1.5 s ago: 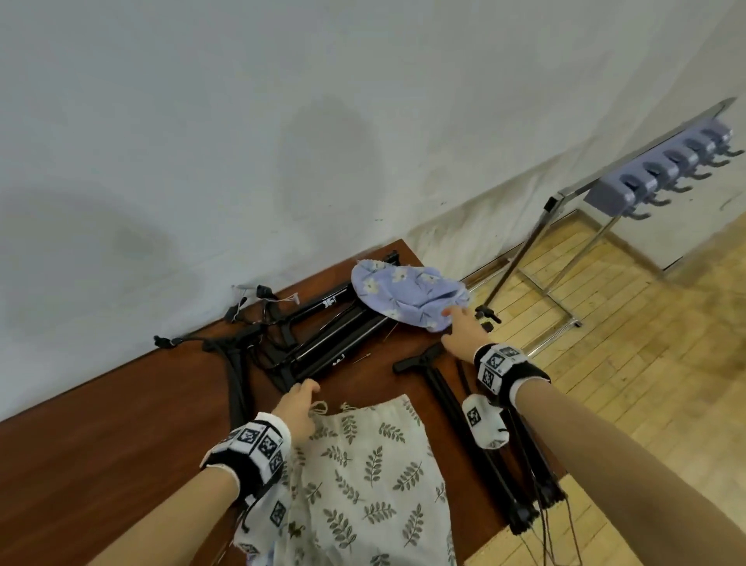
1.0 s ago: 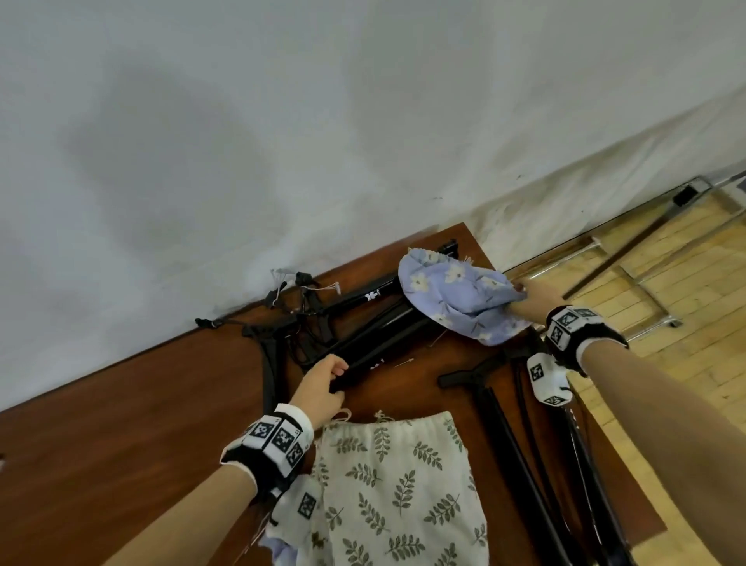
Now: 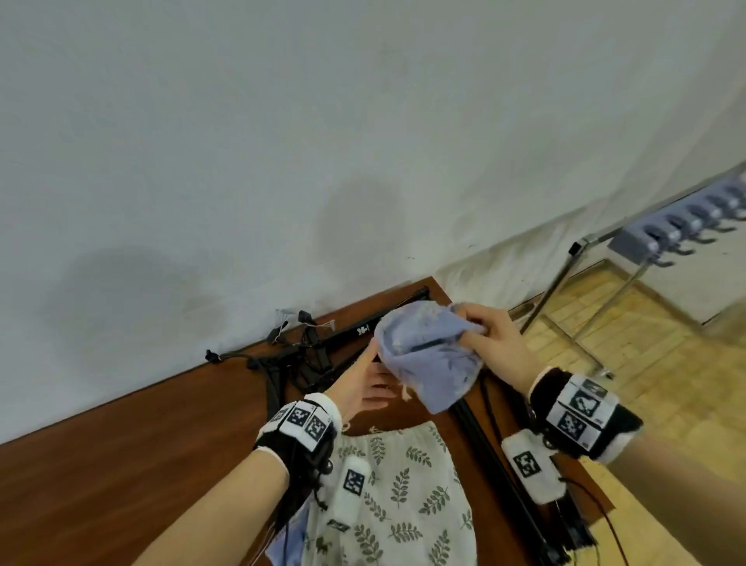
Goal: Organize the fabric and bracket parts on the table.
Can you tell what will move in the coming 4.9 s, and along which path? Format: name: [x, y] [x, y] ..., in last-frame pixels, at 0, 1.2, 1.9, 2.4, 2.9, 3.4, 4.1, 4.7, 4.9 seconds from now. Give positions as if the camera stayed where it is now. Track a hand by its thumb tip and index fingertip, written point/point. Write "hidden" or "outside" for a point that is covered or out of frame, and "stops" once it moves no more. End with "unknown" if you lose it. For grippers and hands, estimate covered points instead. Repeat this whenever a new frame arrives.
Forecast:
lavender floral drawstring bag: [428, 354] [360, 470] [378, 451] [371, 446] [405, 469] [386, 459] [391, 463] [376, 441] [378, 428]
small metal pin: [391, 383] [391, 383] [391, 383] [391, 383] [391, 383] [390, 385] [385, 425] hidden hidden
left hand: [377, 340]/[398, 364] [351, 395]/[341, 435] [359, 383]/[356, 370] [308, 415]/[346, 397] [352, 476]/[373, 450] [342, 441]/[357, 431] [386, 431]/[393, 401] [359, 405]/[397, 366] [333, 378]/[394, 384]
right hand: [458, 335]/[469, 341] [400, 379]/[391, 386] [404, 358]/[388, 373] [454, 422]/[438, 415] [425, 378]/[419, 376] [396, 383]/[398, 378] [394, 433]/[398, 435] [427, 409]/[438, 427] [433, 419]/[450, 384]

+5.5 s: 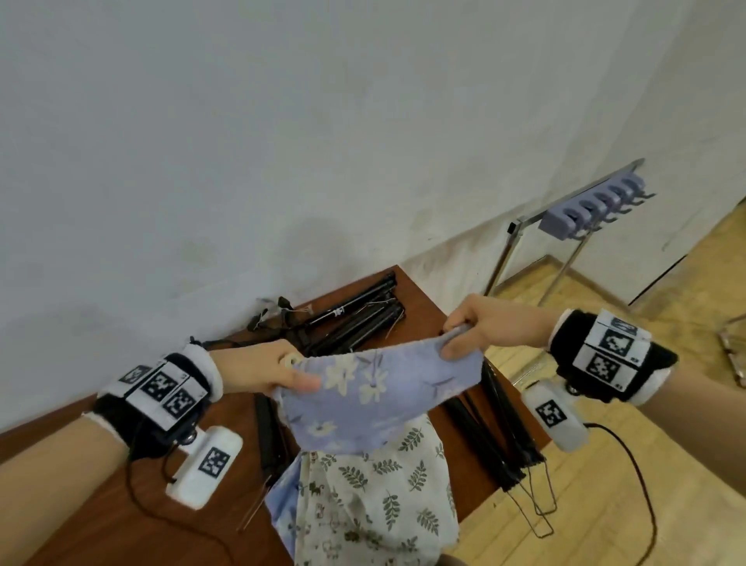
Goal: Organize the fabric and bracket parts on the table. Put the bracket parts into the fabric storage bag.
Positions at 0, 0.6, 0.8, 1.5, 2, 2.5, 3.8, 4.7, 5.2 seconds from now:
lavender floral drawstring bag: [371, 394] [382, 477] stops
black T-handle hand pump: [507, 411] [507, 411] [507, 411] [495, 365] [493, 322] [486, 359] [539, 388] [485, 317] [438, 320]
left hand: [330, 385]/[285, 381] [315, 416]/[299, 391] [324, 409]/[313, 384] [337, 386]/[328, 373] [430, 315]/[422, 308] [419, 269]/[423, 281] [460, 309]/[445, 279] [443, 270]/[413, 252] [419, 277]/[397, 271]
right hand: [443, 354]/[477, 345] [441, 372]/[442, 353] [478, 365]/[488, 345] [465, 358]/[471, 359] [439, 311]/[440, 295] [402, 341]/[417, 296] [412, 335]/[416, 294] [399, 314]/[426, 275] [376, 311]/[380, 286]

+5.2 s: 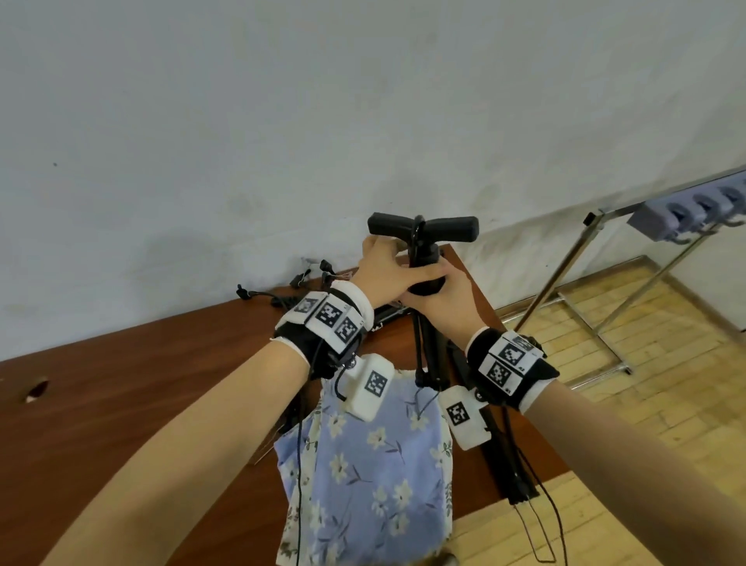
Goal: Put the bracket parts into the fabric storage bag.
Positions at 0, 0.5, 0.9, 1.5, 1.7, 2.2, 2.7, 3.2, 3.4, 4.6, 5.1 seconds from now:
lavender floral drawstring bag: [379, 469] [379, 469] [379, 469] [378, 462] [379, 443] [409, 286] [395, 378] [391, 357] [394, 353] [403, 352] [430, 354]
black T-handle hand pump: [428, 317] [470, 281] [458, 339] [489, 383] [493, 376] [499, 358] [474, 403] [431, 473] [425, 477] [428, 475] [410, 411]
left hand: [447, 263]/[428, 252] [376, 308]/[388, 337] [383, 279]/[399, 298] [355, 390]/[354, 385] [372, 353]/[359, 348] [421, 279]/[408, 295] [351, 404]/[351, 398] [360, 373]/[368, 368] [363, 348]/[364, 350] [406, 371]/[420, 374] [386, 372]/[386, 386]
right hand: [398, 291]/[407, 265] [476, 249]/[487, 240] [466, 307]/[473, 310] [506, 327]/[504, 326] [512, 324]/[507, 323] [520, 300]/[516, 299] [469, 346]/[466, 352] [392, 426]/[392, 435] [385, 442]/[391, 446] [400, 379]/[391, 388] [467, 322]/[451, 321]

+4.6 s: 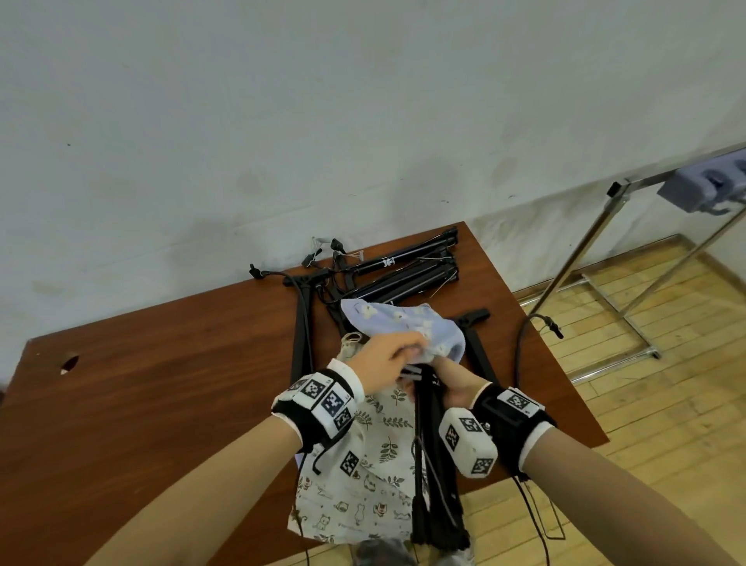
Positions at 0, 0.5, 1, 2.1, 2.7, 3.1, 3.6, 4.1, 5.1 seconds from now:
lavender floral drawstring bag: [408, 327] [436, 327] [424, 319] [391, 335] [390, 318] [385, 335] [368, 356] [359, 355] [367, 353]
black T-handle hand pump: [434, 449] [415, 385] [405, 360] [397, 288] [377, 269] [398, 278] [377, 284] [362, 291] [430, 299]
left hand: [411, 346]/[426, 349] [391, 346]/[390, 359] [400, 333]/[391, 334] [412, 296]/[395, 279] [391, 273]/[376, 265] [410, 300]/[386, 289] [389, 307]/[365, 300] [373, 315]/[353, 311] [434, 332]/[437, 301]
right hand: [407, 355]/[397, 363] [475, 297]/[459, 295] [425, 333]/[411, 343] [419, 313]/[408, 308] [455, 307]/[450, 314] [464, 294]/[461, 298] [422, 347]/[447, 337] [463, 292]/[470, 309] [411, 285]/[445, 184]

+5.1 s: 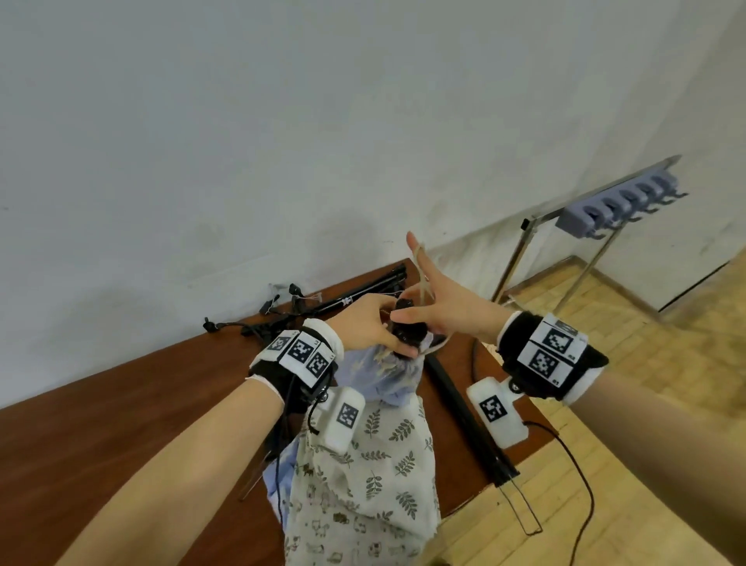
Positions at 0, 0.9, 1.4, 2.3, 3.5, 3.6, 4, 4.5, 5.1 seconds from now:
lavender floral drawstring bag: [380, 373] [404, 369] [407, 363] [412, 365] [421, 360] [421, 358] [418, 350] [404, 352] [396, 380]
black T-handle hand pump: [407, 327] [424, 328] [424, 324] [437, 333] [455, 318] [455, 319] [456, 305] [442, 298] [433, 304]
left hand: [413, 355]/[411, 328] [400, 335]/[395, 336] [390, 313]/[393, 316] [409, 299]/[419, 299] [437, 317]/[435, 308] [445, 311]/[438, 311] [440, 317]/[439, 316] [450, 311]/[433, 272] [456, 324]/[436, 283]
right hand: [391, 316]/[408, 230] [414, 310]/[465, 248] [425, 309]/[466, 252] [420, 309]/[428, 316] [428, 296]/[443, 311] [425, 296]/[443, 310] [454, 271]/[456, 281] [419, 265]/[431, 281] [431, 215]/[460, 254]

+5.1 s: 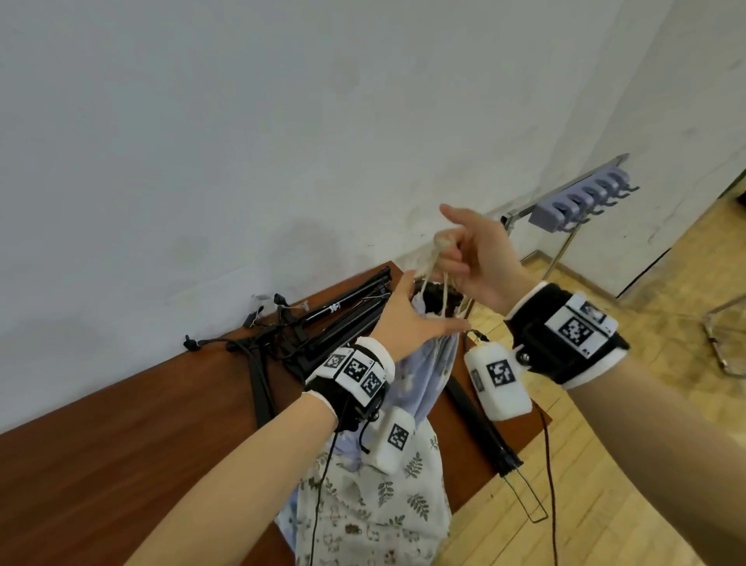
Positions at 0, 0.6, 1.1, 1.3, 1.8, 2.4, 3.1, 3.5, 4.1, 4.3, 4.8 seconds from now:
lavender floral drawstring bag: [417, 379] [219, 515] [196, 522] [222, 517] [235, 500] [259, 491] stops
black T-handle hand pump: [437, 301] [246, 332] [225, 392] [239, 395] [252, 389] [252, 391] [252, 391] [252, 391] hidden hidden hidden
black T-handle hand pump: [476, 418] [476, 418] [476, 418] [476, 418] [476, 418] [476, 418] [451, 392] [427, 348] [406, 324] [381, 318] [376, 317]
cream leaf-print drawstring bag: [385, 488] [385, 488] [385, 488] [385, 488] [367, 448] [384, 437] [381, 435] [380, 451] stops
left hand: [463, 319]/[437, 280] [268, 364]/[240, 374] [243, 418]/[209, 419] [258, 418]/[224, 421] [284, 375]/[241, 408] [352, 404]/[350, 391] [350, 375]/[348, 374] [405, 295]/[415, 301] [407, 284]/[406, 281] [383, 272]/[371, 271] [401, 280]/[392, 272]
right hand: [438, 213]/[468, 249] [453, 277]/[435, 284] [414, 351]/[407, 355] [405, 366]/[402, 371] [398, 402]/[416, 395] [432, 388]/[431, 383] [445, 406]/[461, 394] [411, 359]/[421, 330] [386, 308]/[398, 308] [424, 294]/[428, 304] [396, 270]/[392, 275]

